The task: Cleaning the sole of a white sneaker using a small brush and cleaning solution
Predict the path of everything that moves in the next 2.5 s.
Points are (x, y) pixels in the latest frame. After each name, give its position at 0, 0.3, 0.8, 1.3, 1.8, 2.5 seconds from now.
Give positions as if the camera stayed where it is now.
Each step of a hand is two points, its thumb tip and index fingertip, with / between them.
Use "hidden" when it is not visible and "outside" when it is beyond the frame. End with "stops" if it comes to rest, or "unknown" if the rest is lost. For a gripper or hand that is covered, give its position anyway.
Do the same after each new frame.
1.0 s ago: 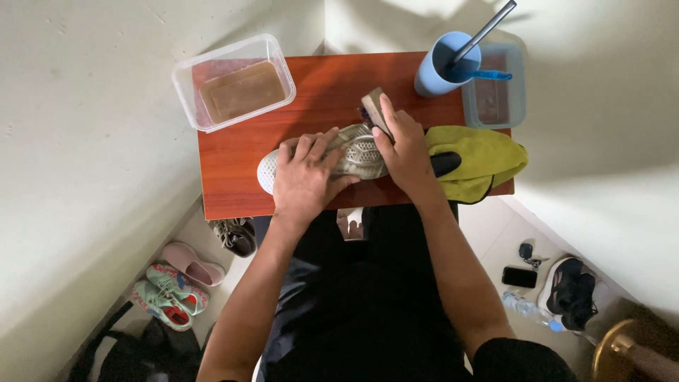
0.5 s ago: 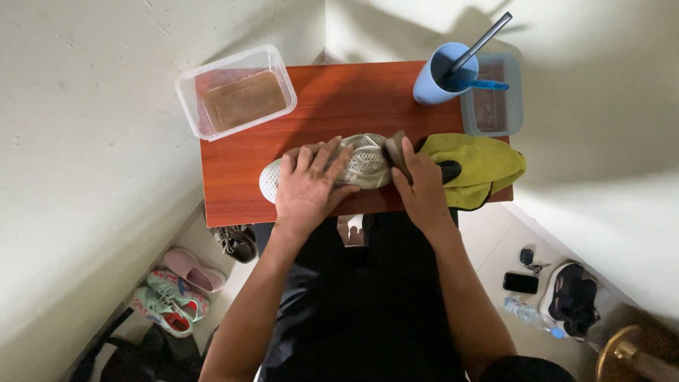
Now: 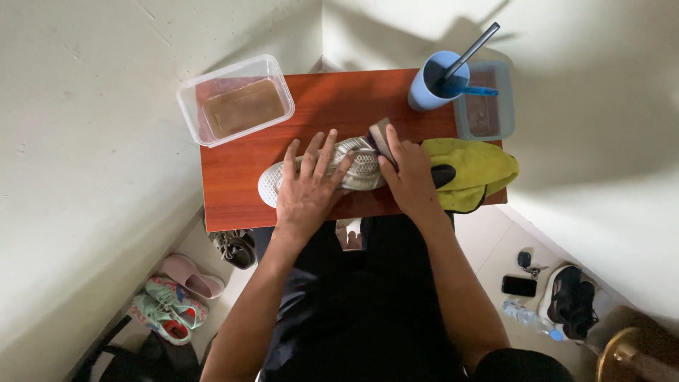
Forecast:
small wooden shoe brush: (383, 142) (396, 161) (385, 142) (378, 137) (386, 159) (353, 130)
left hand: (346, 192)/(352, 155) (346, 195)/(354, 152) (350, 192)/(343, 140) stops
right hand: (381, 156)/(388, 124) (395, 175)/(402, 144) (383, 154)/(389, 123) (376, 150)/(383, 117) (385, 175)/(389, 143) (353, 148)/(353, 117)

